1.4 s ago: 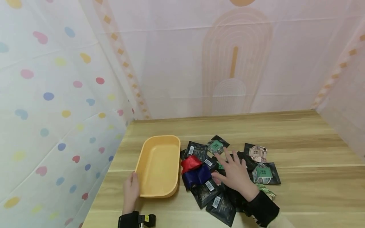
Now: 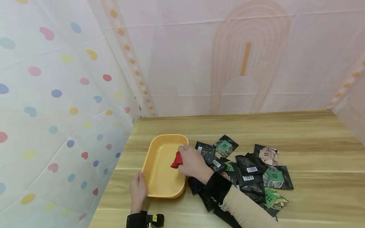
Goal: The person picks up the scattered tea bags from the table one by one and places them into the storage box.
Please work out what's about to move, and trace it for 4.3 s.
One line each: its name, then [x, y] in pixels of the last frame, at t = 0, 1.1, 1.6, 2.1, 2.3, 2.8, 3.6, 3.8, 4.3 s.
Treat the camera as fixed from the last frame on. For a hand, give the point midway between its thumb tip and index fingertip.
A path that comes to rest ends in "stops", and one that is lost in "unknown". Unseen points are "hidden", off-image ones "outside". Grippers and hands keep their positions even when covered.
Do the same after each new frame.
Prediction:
red tea bag: [177, 161] [158, 181] stops
dark blue tea bag: [194, 186] [194, 183] [214, 177] [216, 175] [213, 166] [189, 161] [176, 163] stops
right hand: [172, 159] [177, 172] [181, 183] [185, 180] [180, 170] [161, 172] [145, 182] [152, 178] [204, 156]

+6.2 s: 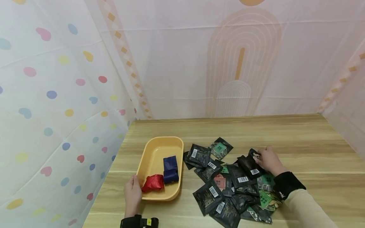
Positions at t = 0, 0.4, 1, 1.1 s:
black tea bag with beige label: [255, 156] [258, 154] [229, 145] [219, 147]
right hand: [247, 156] [251, 156] [222, 144] [212, 144]

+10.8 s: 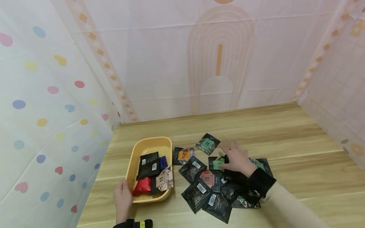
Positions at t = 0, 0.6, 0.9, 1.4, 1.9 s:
black tea bag: hidden [231, 157] [231, 157] [207, 149] [162, 157]
right hand: [211, 155] [223, 161] [227, 156] [199, 152] [151, 161]

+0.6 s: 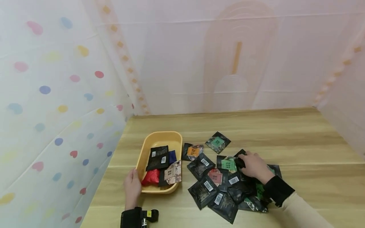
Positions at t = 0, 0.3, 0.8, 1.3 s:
black tea bag: [241, 158] [241, 158] [216, 148] [171, 152]
right hand: [232, 162] [236, 156] [208, 150] [160, 154]

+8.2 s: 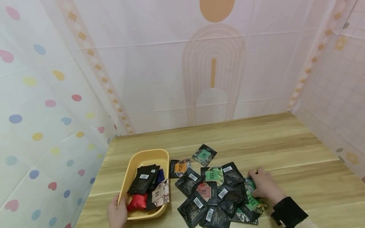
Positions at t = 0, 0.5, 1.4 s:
black tea bag with green label: [250, 184] [247, 182] [204, 161]
right hand: [241, 184] [239, 179] [196, 161]

